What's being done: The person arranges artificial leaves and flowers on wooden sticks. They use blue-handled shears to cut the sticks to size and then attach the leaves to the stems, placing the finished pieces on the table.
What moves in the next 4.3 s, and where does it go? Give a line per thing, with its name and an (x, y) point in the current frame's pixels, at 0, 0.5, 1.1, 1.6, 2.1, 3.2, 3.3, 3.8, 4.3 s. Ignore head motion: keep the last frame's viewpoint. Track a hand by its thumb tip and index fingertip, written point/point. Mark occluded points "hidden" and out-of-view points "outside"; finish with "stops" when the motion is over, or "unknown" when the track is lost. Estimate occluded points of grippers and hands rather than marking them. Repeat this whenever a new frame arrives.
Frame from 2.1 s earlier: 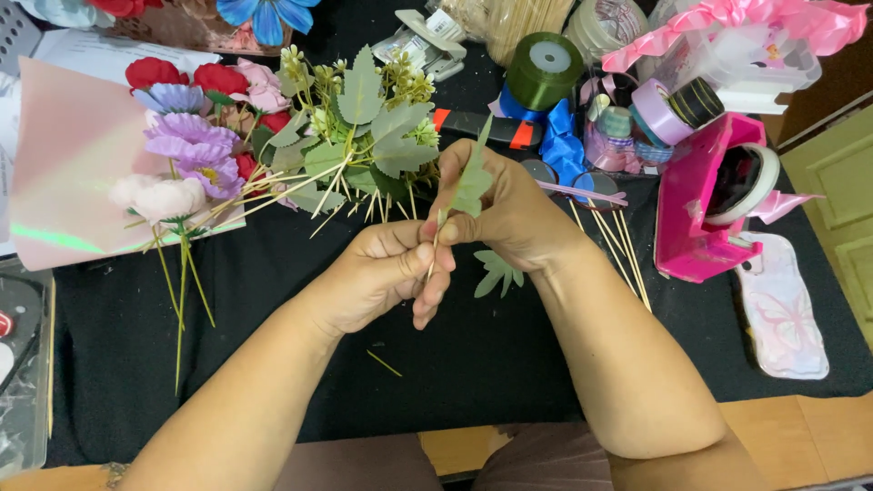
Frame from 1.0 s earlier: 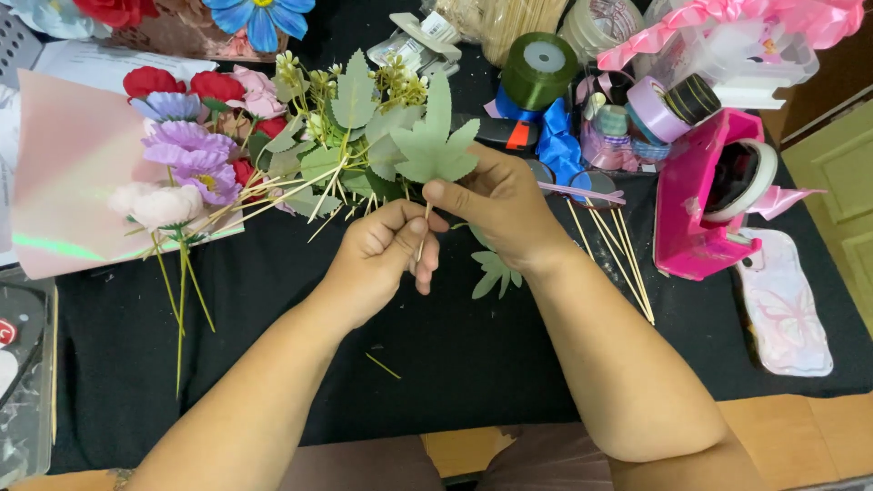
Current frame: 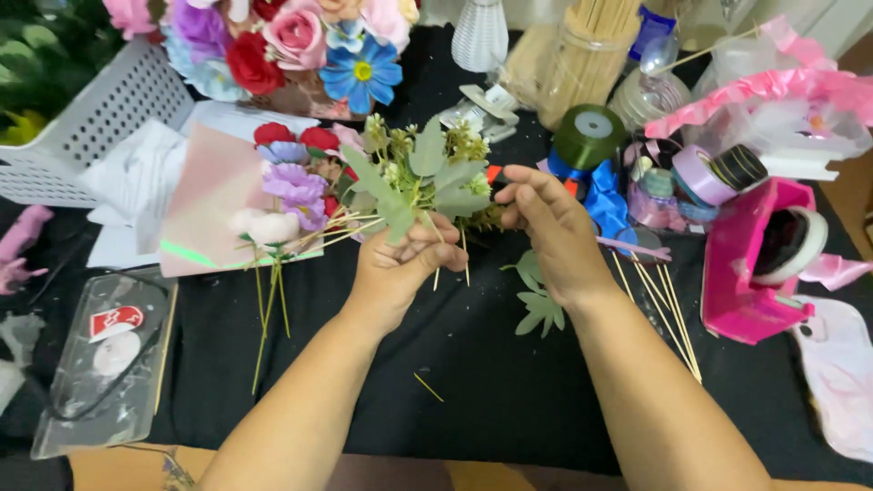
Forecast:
green lobed leaf on a wooden stick: (387, 199) (385, 141) (379, 146) (367, 149) (423, 147) (428, 159) (431, 160) hidden hidden
bunch of green leaves on sticks: (443, 177) (443, 177) (443, 177) (443, 177) (443, 177) (441, 195) (445, 199) (357, 131) (486, 182)
left hand: (452, 245)/(453, 234) (417, 230)/(418, 218) (426, 227)/(415, 220) (412, 214)/(409, 208) (384, 195)/(369, 186) (408, 227)/(398, 221) (400, 219)/(392, 223) (360, 193)/(382, 201) (460, 242)/(478, 247)
right hand: (523, 189)/(511, 168) (525, 187)/(508, 173) (520, 190)/(503, 182) (519, 189)/(503, 182) (525, 185)/(509, 180) (521, 189)/(507, 188) (520, 189)/(506, 188) (521, 189)/(506, 191) (459, 259)/(453, 235)

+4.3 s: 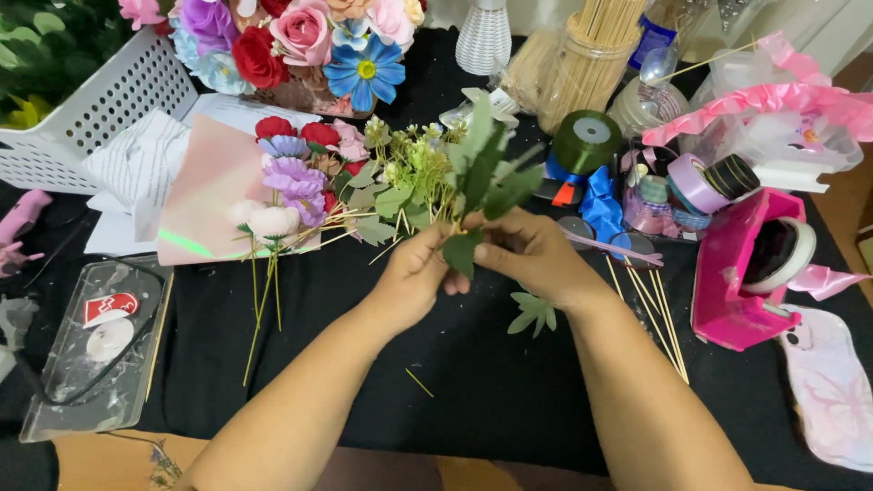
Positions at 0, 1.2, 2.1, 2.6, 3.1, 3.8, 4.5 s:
bunch of green leaves on sticks: (480, 184) (529, 157) (488, 170) (464, 185) (393, 151) (431, 219) (431, 219)
left hand: (453, 243)/(470, 249) (351, 211)/(350, 211) (454, 227)/(461, 229) (468, 249)/(460, 236) (364, 209)/(373, 205) (458, 281)/(467, 277) (423, 265)/(455, 275)
right hand: (450, 259)/(446, 235) (500, 201)/(498, 206) (475, 221)/(479, 222) (464, 238)/(468, 230) (542, 203)/(546, 187) (468, 279)/(468, 282) (647, 355)/(651, 354)

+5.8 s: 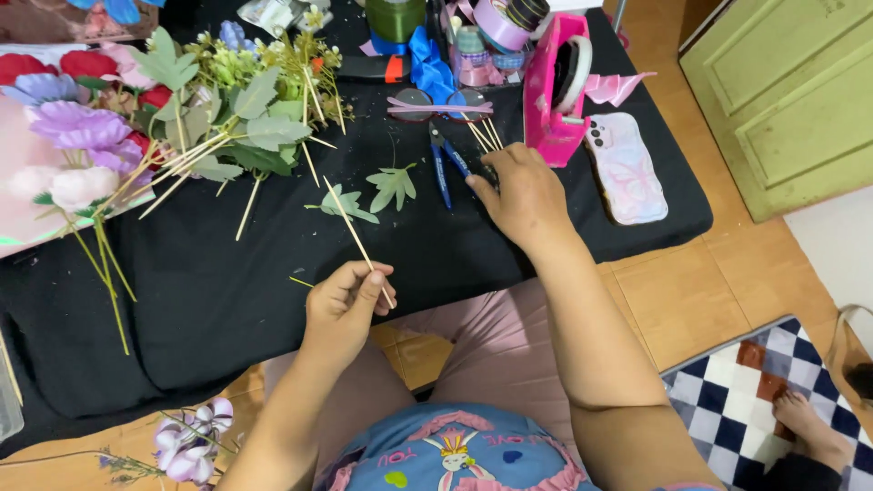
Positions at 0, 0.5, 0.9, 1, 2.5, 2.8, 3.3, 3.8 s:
blue-handled shears: (449, 164) (449, 164) (449, 164) (449, 164) (449, 164) (449, 164) (450, 167) (490, 165)
right hand: (473, 185)/(484, 166) outside unknown

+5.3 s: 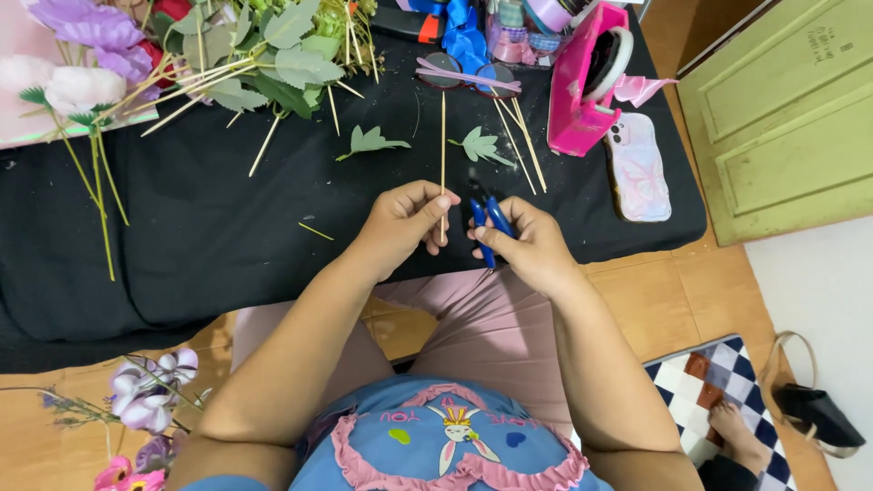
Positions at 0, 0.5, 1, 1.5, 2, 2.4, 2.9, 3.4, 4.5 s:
thin wooden stick: (443, 168) (448, 168) (445, 171) (448, 173) (445, 171) (440, 172) (441, 172) (439, 174) (429, 179)
blue-handled shears: (487, 218) (483, 211) (487, 213) (486, 211) (476, 221) (478, 214) (477, 209) (473, 207) (468, 213)
left hand: (448, 199)/(458, 203) (447, 203)/(457, 208) (445, 205)/(456, 209) (445, 207)/(456, 211) (445, 206)/(455, 212) (443, 204)/(454, 212) (444, 207)/(455, 210) (443, 204)/(456, 209) (436, 196)/(444, 221)
right hand: (475, 230)/(483, 227) (473, 222)/(483, 222) (478, 227)/(492, 227) (470, 226)/(481, 223) (470, 234)/(476, 227) (477, 230)/(482, 225) (473, 230)/(481, 219) (465, 235)/(479, 225) (453, 237)/(459, 240)

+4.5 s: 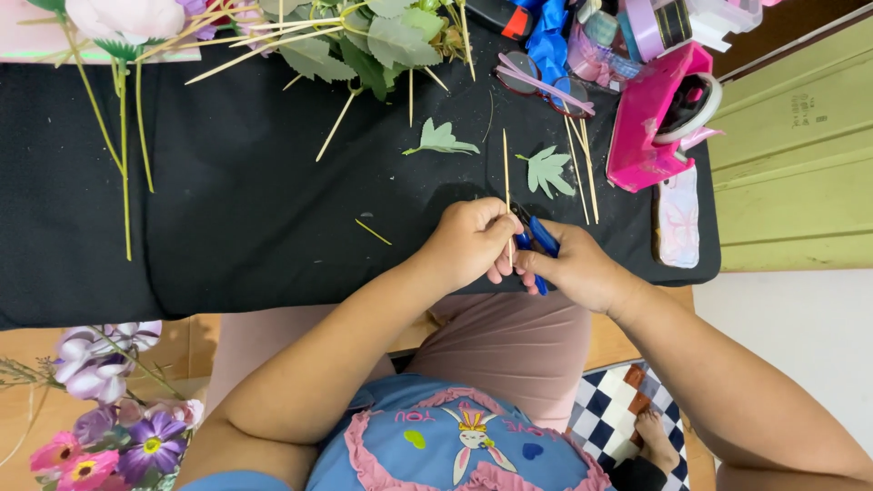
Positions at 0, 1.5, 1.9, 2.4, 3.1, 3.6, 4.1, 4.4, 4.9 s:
thin wooden stick: (509, 199) (576, 230) (584, 225) (511, 171) (542, 212) (532, 209) (530, 211) (530, 210) (526, 204)
blue-handled shears: (535, 239) (613, 245) (557, 247) (559, 267) (556, 265) (545, 265) (547, 262) (542, 264) (539, 260)
left hand: (513, 219)/(516, 246) (577, 251)/(576, 236) (530, 249)/(540, 232) (489, 231)/(500, 226) (516, 280)/(528, 261) (509, 280)/(522, 257) (507, 281)/(524, 255) (504, 281)/(522, 255) (503, 277)/(518, 250)
right hand: (513, 260)/(517, 264) (578, 252)/(588, 234) (533, 263)/(541, 243) (542, 280)/(531, 253) (528, 279)/(527, 265) (530, 278)/(530, 245) (534, 273)/(538, 269) (536, 274)/(543, 277) (533, 274)/(529, 265)

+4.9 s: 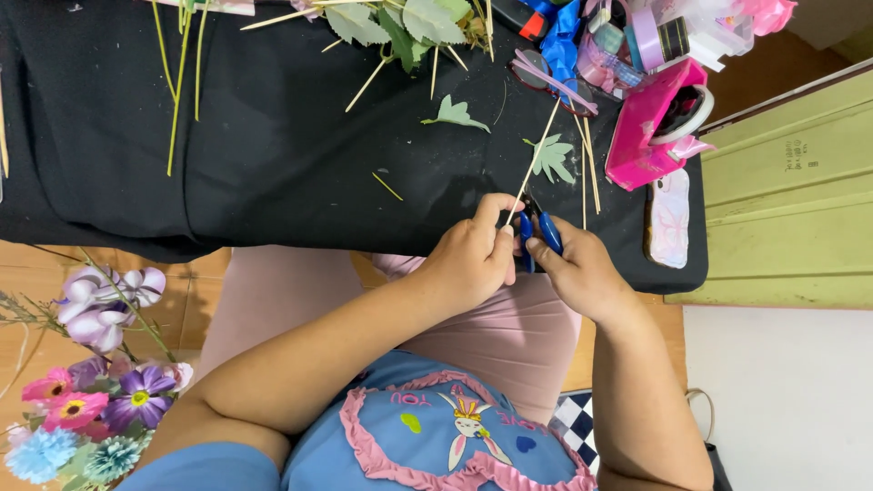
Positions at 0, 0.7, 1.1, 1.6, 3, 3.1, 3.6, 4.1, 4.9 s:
thin wooden stick: (532, 166) (524, 163) (526, 169) (522, 155) (517, 155) (516, 154) (513, 154) (511, 161) (504, 192)
left hand: (505, 232)/(520, 211) (510, 229)/(519, 219) (514, 229)/(525, 225) (506, 222)/(521, 216) (503, 223)/(517, 217) (502, 222)/(516, 216) (502, 221)/(517, 215) (509, 217)/(522, 213) (503, 209)/(521, 208)
right hand: (532, 243)/(528, 236) (517, 236)/(517, 249) (521, 235)/(520, 242) (536, 237)/(539, 246) (522, 228)/(526, 248) (521, 227)/(528, 248) (514, 222)/(522, 245) (505, 235)/(503, 242) (506, 228)/(509, 244)

